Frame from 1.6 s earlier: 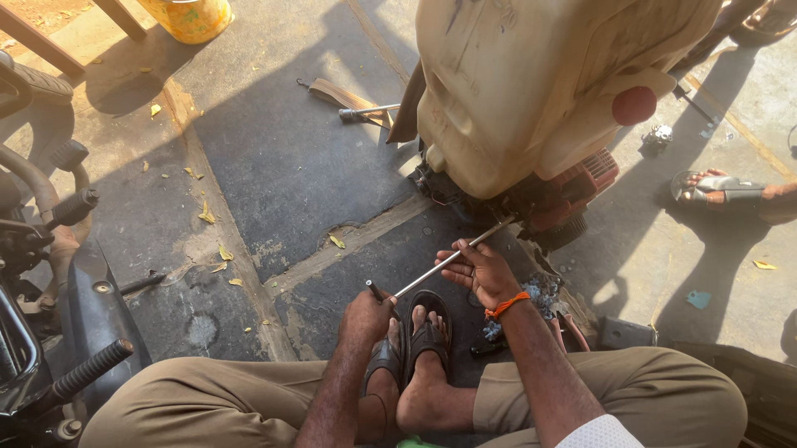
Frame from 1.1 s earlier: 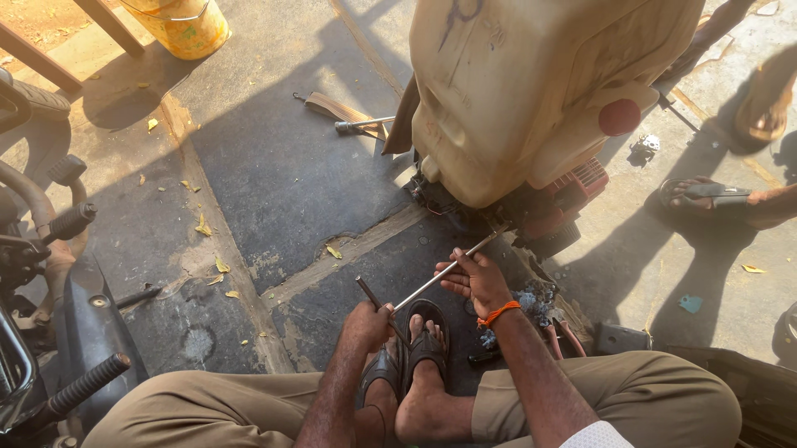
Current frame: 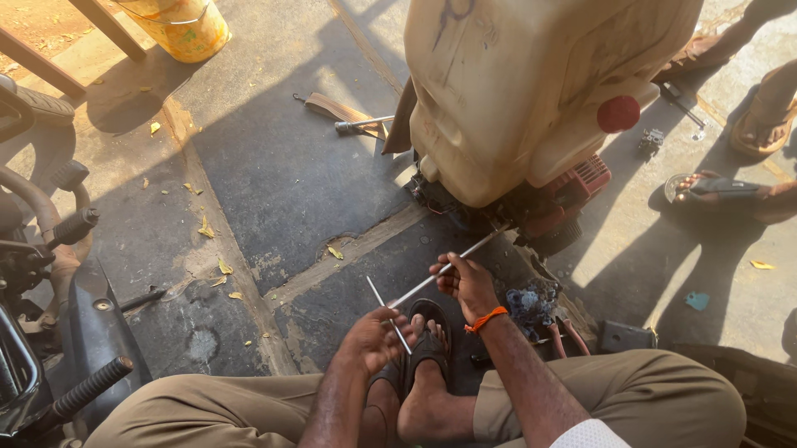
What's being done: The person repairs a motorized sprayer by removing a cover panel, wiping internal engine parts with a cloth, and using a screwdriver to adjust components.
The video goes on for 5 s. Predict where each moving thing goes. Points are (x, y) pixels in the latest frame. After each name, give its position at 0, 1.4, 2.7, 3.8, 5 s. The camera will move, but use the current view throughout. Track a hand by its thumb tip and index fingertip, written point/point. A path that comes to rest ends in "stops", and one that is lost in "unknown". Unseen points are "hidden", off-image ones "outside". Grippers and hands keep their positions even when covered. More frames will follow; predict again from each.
left hand: (391, 311)/(397, 312) (379, 300)/(412, 346) (374, 293)/(396, 305) (398, 292)/(398, 309) (396, 287)/(406, 317)
right hand: (451, 253)/(440, 259) (449, 253)/(433, 242) (443, 257)/(434, 250) (453, 243)/(445, 240) (460, 246)/(454, 251)

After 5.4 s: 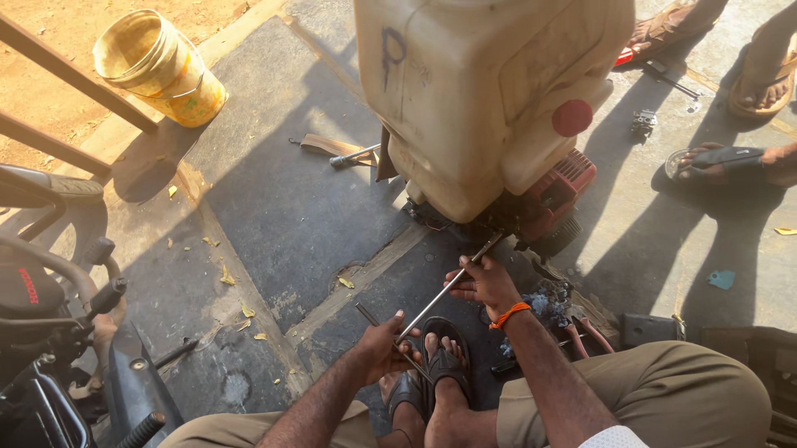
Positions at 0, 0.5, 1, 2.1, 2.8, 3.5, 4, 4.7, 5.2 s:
T-handle socket wrench: (446, 290) (451, 281) (440, 288) (432, 283) (442, 282) (418, 293) (400, 292) (414, 287) (414, 273)
left hand: (396, 312)/(417, 338) (391, 304)/(398, 324) (362, 317)/(385, 316) (378, 301)/(403, 298) (360, 308)/(384, 330) (364, 317)/(387, 316) (348, 303)/(380, 303) (353, 291)/(383, 297) (358, 300)/(381, 313)
right hand: (463, 256)/(460, 262) (463, 257)/(464, 258) (467, 251)/(452, 261) (414, 310)/(407, 323) (401, 323)/(409, 321) (442, 285)/(431, 293) (435, 278)/(426, 289) (421, 296)/(432, 301) (387, 315)/(398, 314)

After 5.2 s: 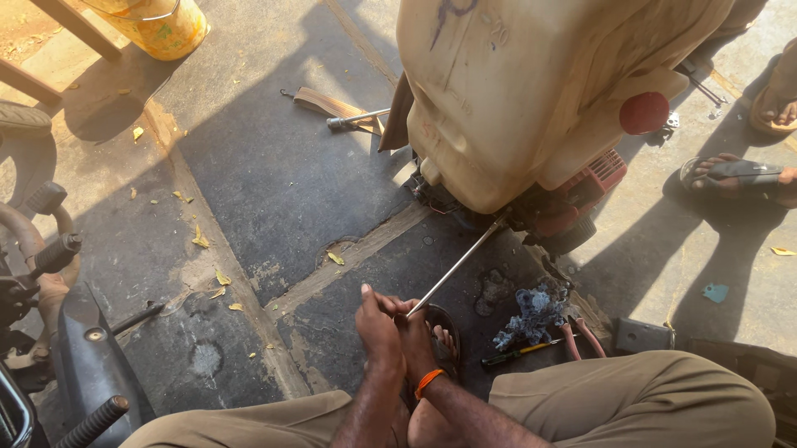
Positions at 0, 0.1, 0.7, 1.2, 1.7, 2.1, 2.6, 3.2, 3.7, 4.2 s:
T-handle socket wrench: (448, 274) (451, 270) (457, 261) (445, 278) (450, 266) (448, 263) (391, 288) (373, 262) stops
crumpled blue cloth: (532, 316) (532, 316) (532, 316) (532, 316) (532, 316) (532, 316) (532, 316) (532, 316) (641, 297) (586, 278)
left hand: (363, 289)/(388, 306) (366, 294)/(395, 310) (366, 304)/(387, 300) (388, 309)/(406, 318) (392, 301)/(398, 315) (397, 300)/(386, 307) (320, 280)/(314, 290) (511, 244)/(518, 242) (497, 198)/(500, 198) (493, 196)/(495, 200)
right hand: (390, 306)/(401, 304) (394, 304)/(397, 304) (395, 304)/(388, 319) (417, 288)/(430, 286) (443, 262)/(443, 264) (471, 243)/(462, 247) (410, 278)/(402, 282) (525, 334)/(542, 311) (556, 316)/(583, 289) (530, 340)/(525, 330)

